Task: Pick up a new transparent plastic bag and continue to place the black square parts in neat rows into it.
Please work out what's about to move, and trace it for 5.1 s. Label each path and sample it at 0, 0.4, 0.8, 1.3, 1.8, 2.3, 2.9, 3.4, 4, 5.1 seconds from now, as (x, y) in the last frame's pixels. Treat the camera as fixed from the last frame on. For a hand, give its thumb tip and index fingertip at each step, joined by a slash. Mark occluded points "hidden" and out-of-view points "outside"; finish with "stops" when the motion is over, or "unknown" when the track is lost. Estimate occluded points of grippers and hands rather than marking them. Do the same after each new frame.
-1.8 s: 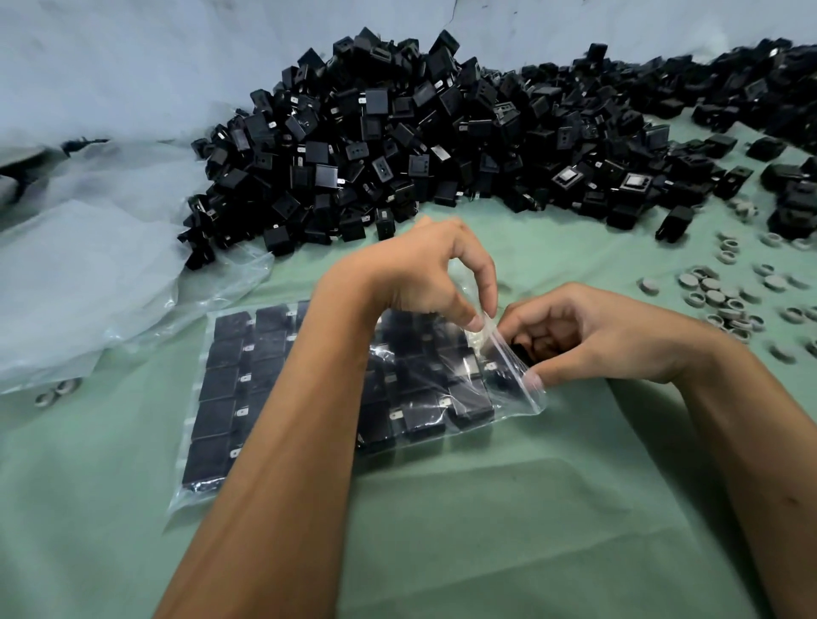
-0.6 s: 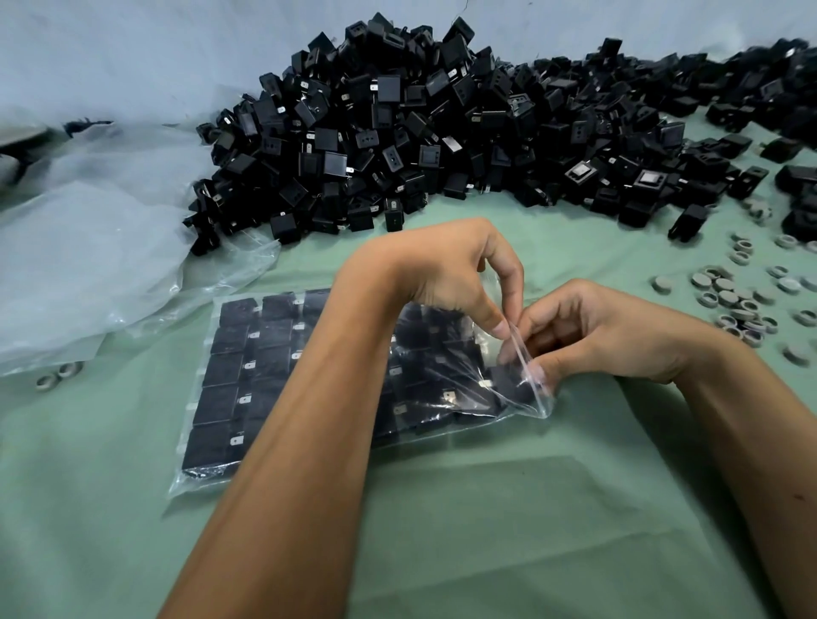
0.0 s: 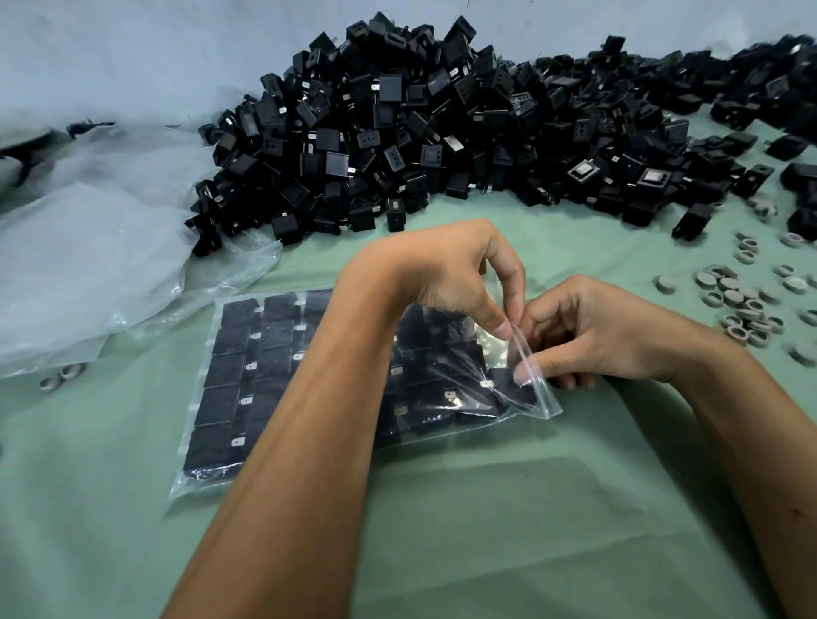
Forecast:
black square part: (396, 216) (396, 216) (396, 216) (466, 207) (533, 320) (503, 351) stops
left hand: (515, 342)/(520, 321) (515, 344)/(518, 324) (491, 333)/(507, 320) (487, 332)/(501, 321) (488, 318)/(508, 302) (492, 309)/(497, 295) (493, 306)/(499, 292) (491, 309)/(496, 295) (470, 309)/(484, 305) (474, 277)/(507, 278)
right hand: (512, 377)/(514, 369) (519, 347)/(514, 351) (444, 216)/(422, 199) (462, 217)/(471, 189) (529, 322)/(509, 297) (506, 342)/(490, 330) (502, 346)/(491, 333) (506, 325)/(493, 328) (424, 219)/(410, 215) (516, 264)/(513, 262)

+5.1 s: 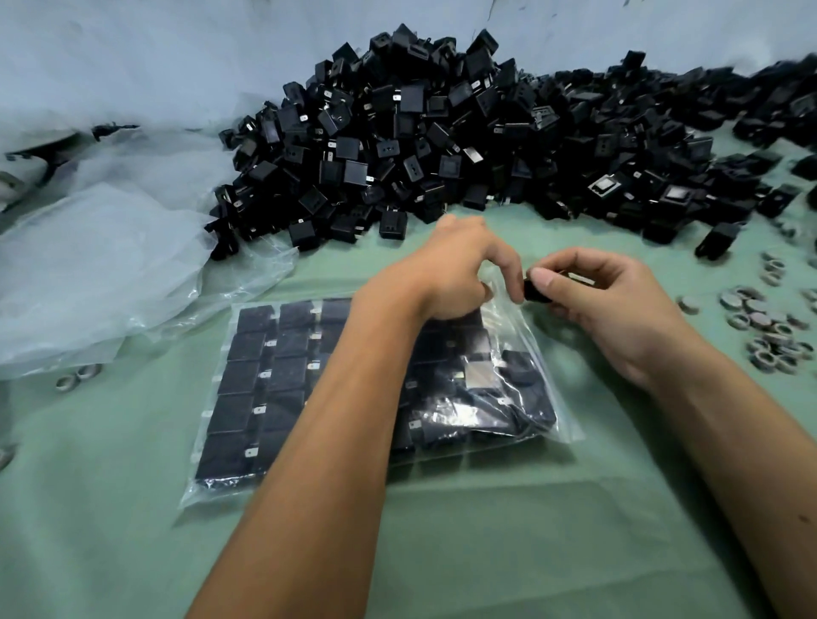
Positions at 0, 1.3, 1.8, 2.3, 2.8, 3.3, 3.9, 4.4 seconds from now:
black square part: (539, 288) (513, 337) (508, 342) stops
black square part: hidden hidden hidden hidden hidden hidden (508, 201) (538, 273)
left hand: (492, 291)/(527, 293) (508, 285)/(522, 282) (504, 288)/(516, 279) (437, 308)/(440, 284) (437, 310)/(442, 287) (414, 301)/(415, 286) (444, 276)/(458, 263) (472, 274)/(540, 284)
right hand: (538, 280)/(534, 277) (496, 330)/(494, 324) (525, 350)/(522, 336) (522, 344)/(523, 340) (544, 302)/(538, 323) (413, 209)/(401, 204) (490, 216)/(499, 185) (532, 273)/(528, 269)

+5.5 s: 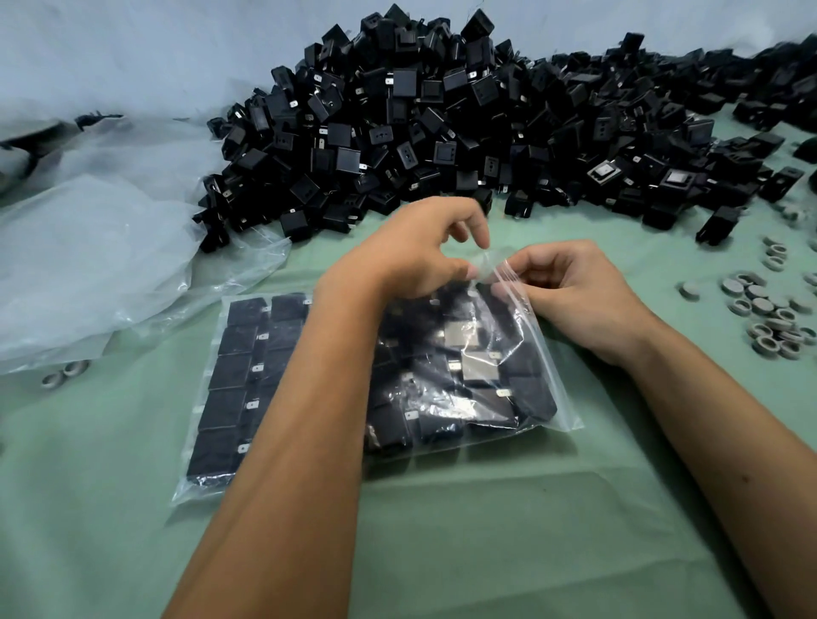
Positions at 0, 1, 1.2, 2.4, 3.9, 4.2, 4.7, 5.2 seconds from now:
black square part: (481, 202) (481, 202) (481, 202) (523, 270) (500, 266) (497, 274) (502, 268) (487, 275)
left hand: (478, 270)/(487, 246) (439, 298)/(439, 272) (440, 295)/(440, 271) (490, 262)/(507, 261) (479, 252)/(496, 240) (455, 258)/(465, 255) (457, 256)/(464, 254) (449, 259)/(464, 258)
right hand: (491, 290)/(489, 284) (513, 265)/(498, 280) (522, 226)/(509, 239) (518, 290)/(532, 270) (505, 286)/(510, 262) (494, 290)/(499, 269) (520, 268)/(489, 256) (470, 257)/(488, 268)

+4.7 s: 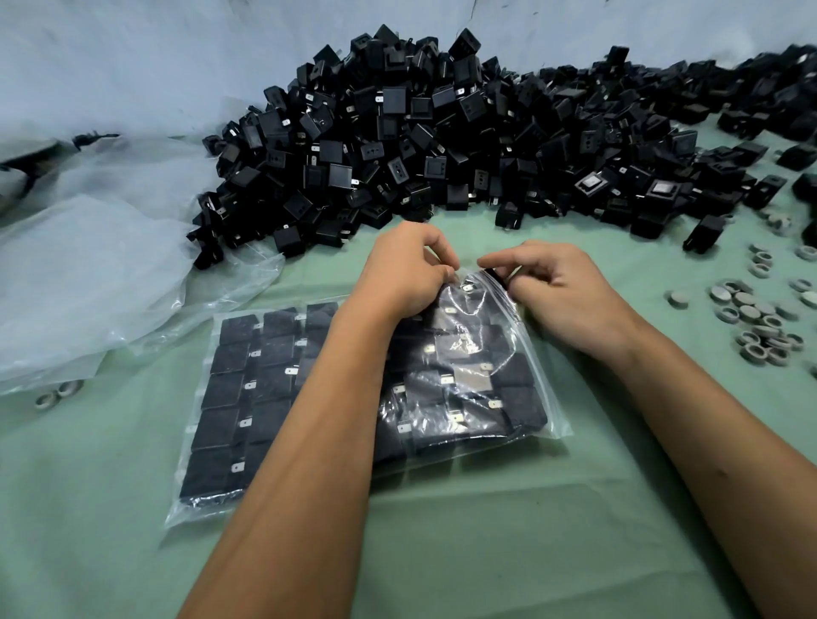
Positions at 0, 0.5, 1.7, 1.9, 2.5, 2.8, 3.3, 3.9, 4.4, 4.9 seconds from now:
black square part: (492, 281) (478, 287) (489, 280) (491, 278) (489, 287) (487, 288) (490, 285) (486, 288) (471, 289) (468, 292)
left hand: (448, 268)/(454, 266) (440, 272)/(454, 270) (450, 277)/(460, 269) (447, 275)/(458, 269) (468, 264)/(469, 254) (470, 269)/(468, 257) (466, 272)/(459, 259) (471, 275)/(462, 263) (428, 295)/(424, 282) (437, 282)/(426, 282)
right hand: (510, 280)/(480, 268) (461, 269)/(478, 280) (488, 296)/(501, 274) (490, 292)/(504, 272) (480, 301)/(497, 281) (480, 304)/(495, 265) (484, 298)/(505, 274) (502, 285)/(492, 281) (477, 270)/(493, 267) (474, 283)/(490, 266)

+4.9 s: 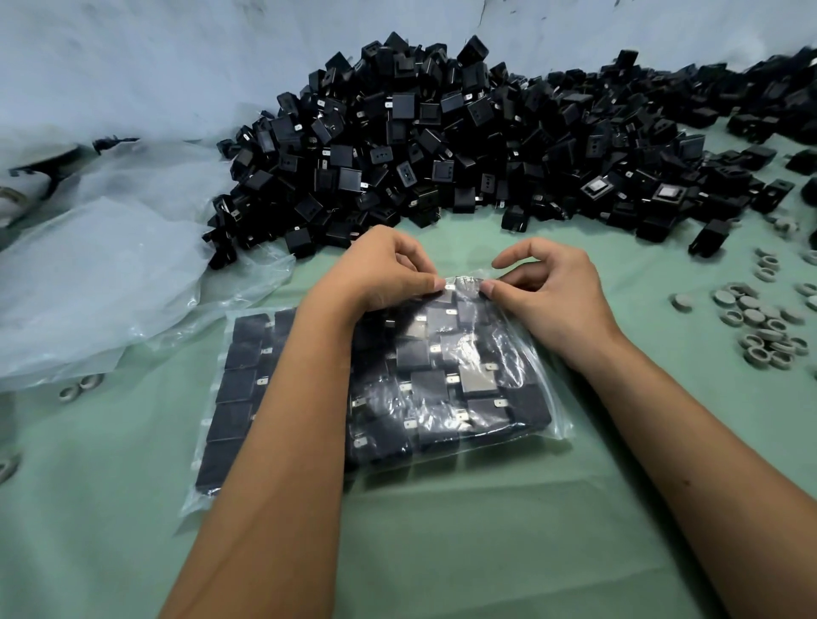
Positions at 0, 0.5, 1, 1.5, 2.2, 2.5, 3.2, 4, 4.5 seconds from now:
black square part: (514, 219) (514, 219) (514, 219) (514, 219) (510, 229) (559, 229) (531, 272) (503, 321) (493, 336)
left hand: (444, 283)/(433, 283) (468, 282)/(455, 280) (467, 280)/(458, 280) (467, 277)/(459, 278) (497, 283)/(540, 304) (497, 294)/(518, 303) (503, 315)/(510, 302) (500, 299)/(508, 285) (495, 304)/(501, 293)
right hand: (480, 285)/(496, 268) (482, 283)/(501, 272) (485, 316)/(495, 276) (518, 339)/(513, 308) (493, 232)/(491, 219) (537, 230)/(535, 230) (538, 278)/(518, 258) (519, 303)/(504, 267) (542, 272)/(533, 259)

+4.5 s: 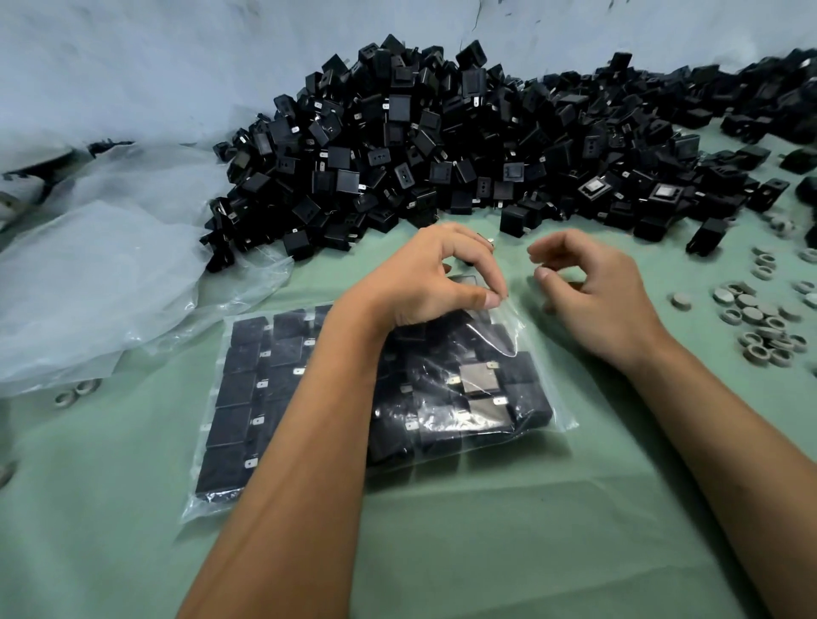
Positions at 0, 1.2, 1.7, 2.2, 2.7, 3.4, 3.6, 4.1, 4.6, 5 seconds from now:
black square part: hidden hidden hidden hidden hidden hidden (488, 230) (541, 268) (516, 297) (492, 332)
black square part: (513, 222) (513, 222) (513, 222) (513, 222) (513, 222) (484, 224) (478, 224) (515, 257) stops
left hand: (496, 303)/(501, 293) (498, 301)/(504, 288) (493, 293)/(495, 282) (494, 298)/(497, 286) (492, 291)/(494, 282) (488, 300)/(489, 292) (487, 298)/(490, 289) (489, 298)/(491, 289) (489, 290)/(490, 279) (491, 290)/(493, 278)
right hand: (542, 272)/(532, 259) (515, 315)/(504, 298) (504, 287)/(499, 282) (518, 288)/(473, 267) (530, 259)/(493, 256) (455, 230)/(468, 180) (471, 254)/(466, 229) (514, 286)/(513, 255) (511, 312)/(496, 273) (498, 329)/(492, 309)

